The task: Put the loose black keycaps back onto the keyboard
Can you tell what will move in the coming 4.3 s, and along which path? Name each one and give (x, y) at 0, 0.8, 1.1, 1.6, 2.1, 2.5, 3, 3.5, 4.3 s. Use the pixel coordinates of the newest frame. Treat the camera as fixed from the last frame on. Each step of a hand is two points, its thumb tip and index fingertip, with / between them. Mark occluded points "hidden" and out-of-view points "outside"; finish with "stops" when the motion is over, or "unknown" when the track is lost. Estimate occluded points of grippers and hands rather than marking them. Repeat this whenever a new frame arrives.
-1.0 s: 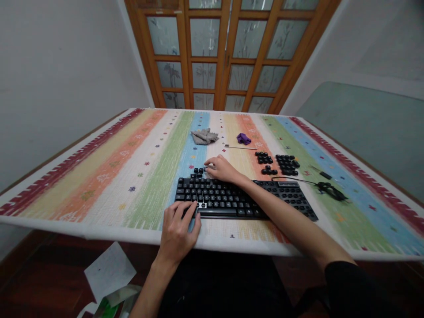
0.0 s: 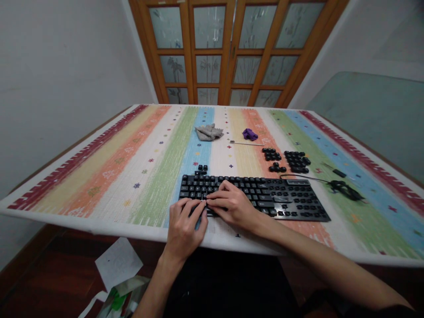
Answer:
black keycap: (205, 167) (205, 167) (205, 167) (205, 167) (205, 167) (205, 167) (205, 167) (205, 167) (199, 202)
left hand: (203, 211)/(207, 203) (204, 209)/(208, 204) (204, 210)/(208, 203) (205, 211)/(208, 204) (205, 211)/(208, 203) (206, 211)/(208, 204) (202, 209)/(205, 201) (194, 209)/(197, 201) (193, 211)/(198, 201)
right hand: (210, 205)/(204, 208) (210, 205)/(203, 206) (210, 204)/(204, 205) (211, 206)/(204, 205) (212, 204)/(205, 204) (209, 208)/(206, 206) (210, 182)/(205, 180) (210, 169)/(205, 169) (204, 203)/(201, 205)

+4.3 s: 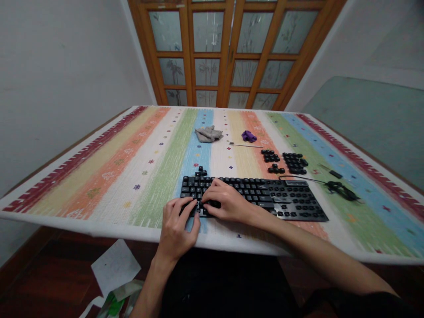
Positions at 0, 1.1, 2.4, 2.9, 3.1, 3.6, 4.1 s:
black keycap: (201, 168) (201, 168) (196, 167) (195, 204) stops
right hand: (205, 204)/(202, 206) (204, 207)/(202, 208) (200, 169)/(196, 169) (197, 205)/(195, 207) stops

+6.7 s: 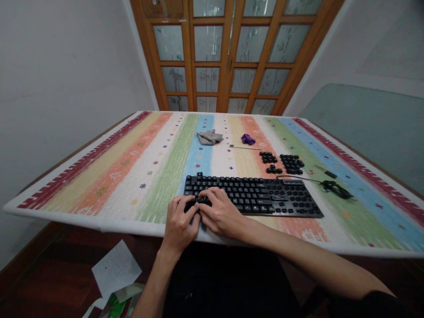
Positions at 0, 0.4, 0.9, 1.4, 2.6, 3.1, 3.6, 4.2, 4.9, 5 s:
wide black keycap: (199, 174) (199, 174) (198, 171) (197, 168) (192, 205) stops
left hand: (196, 209)/(201, 210) (194, 208)/(200, 205) (191, 207)/(198, 200) (191, 207)/(196, 198) (189, 207)/(192, 204) (190, 208)/(193, 204) (190, 208)/(193, 204) (190, 208)/(193, 203) (190, 208)/(195, 205) (190, 208)/(194, 207)
right hand: (201, 213)/(198, 209) (202, 199)/(199, 198) (199, 171)/(196, 174) (198, 170)/(196, 171) (195, 207)/(192, 206) stops

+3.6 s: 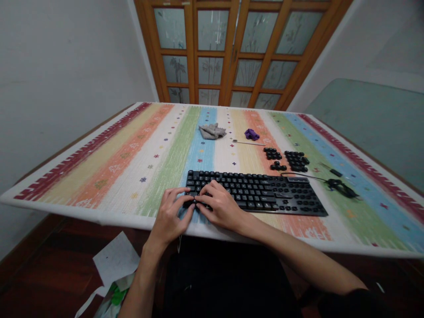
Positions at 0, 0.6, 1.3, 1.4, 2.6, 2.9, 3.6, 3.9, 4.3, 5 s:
black keyboard: (254, 193) (254, 193) (254, 193) (254, 193) (249, 191) (252, 192) (251, 192) (240, 188) (239, 186) (238, 184)
left hand: (191, 203)/(195, 200) (192, 204)/(195, 199) (192, 203)/(196, 200) (192, 204)/(196, 203) (197, 200)/(201, 192) (203, 192)/(200, 179) (206, 194)/(200, 177) (195, 187)/(188, 173) (192, 182)/(185, 170) (252, 157)/(251, 153)
right hand: (198, 203)/(195, 203) (197, 203)/(194, 200) (197, 204)/(195, 204) (198, 203)/(195, 202) (288, 188)/(281, 182) (311, 193)/(305, 188) (309, 197)/(305, 191) (298, 198)/(294, 192) (300, 182)/(294, 180) (276, 147)/(270, 149)

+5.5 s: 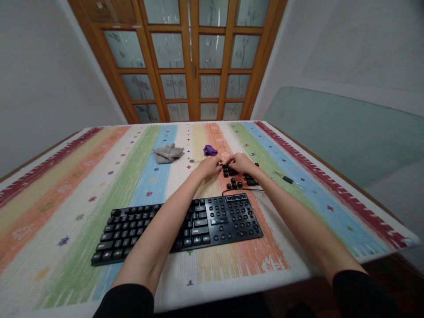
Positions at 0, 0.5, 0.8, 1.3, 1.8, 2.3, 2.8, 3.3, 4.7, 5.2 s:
black keycap: (228, 163) (227, 161) (226, 164) (221, 196) (220, 197) (219, 198) (220, 198) hidden (221, 199) hidden
black keycap: (222, 163) (221, 162) (216, 169) (211, 197) (212, 199) stops
black keycap: (224, 165) (224, 165) (224, 165) (224, 165) (224, 165) (224, 165) (224, 165) (224, 165) (223, 160) (220, 193)
left hand: (220, 168)/(222, 166) (221, 165)/(221, 167) (215, 173)/(217, 173) (211, 201)/(215, 200) (212, 202)/(214, 202) (213, 203)/(214, 201) (213, 203)/(214, 202) (212, 204)/(214, 202) (212, 203)/(213, 202) (208, 203)/(212, 205)
right hand: (230, 166)/(226, 165) (230, 163)/(226, 162) (228, 167)/(225, 167) (222, 198)/(220, 197) (221, 201)/(223, 202) (222, 200)/(223, 205) (223, 204)/(222, 208) (226, 199)/(222, 201) (223, 163)/(221, 162) (221, 197)/(220, 194)

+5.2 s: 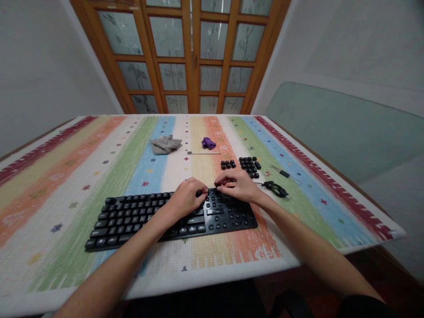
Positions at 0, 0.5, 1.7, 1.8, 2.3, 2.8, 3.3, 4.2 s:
right hand: (218, 189)/(217, 186) (213, 194)/(214, 196) (215, 193)/(212, 184) (215, 193)/(213, 186) (215, 193)/(211, 192) (214, 194)/(210, 195) stops

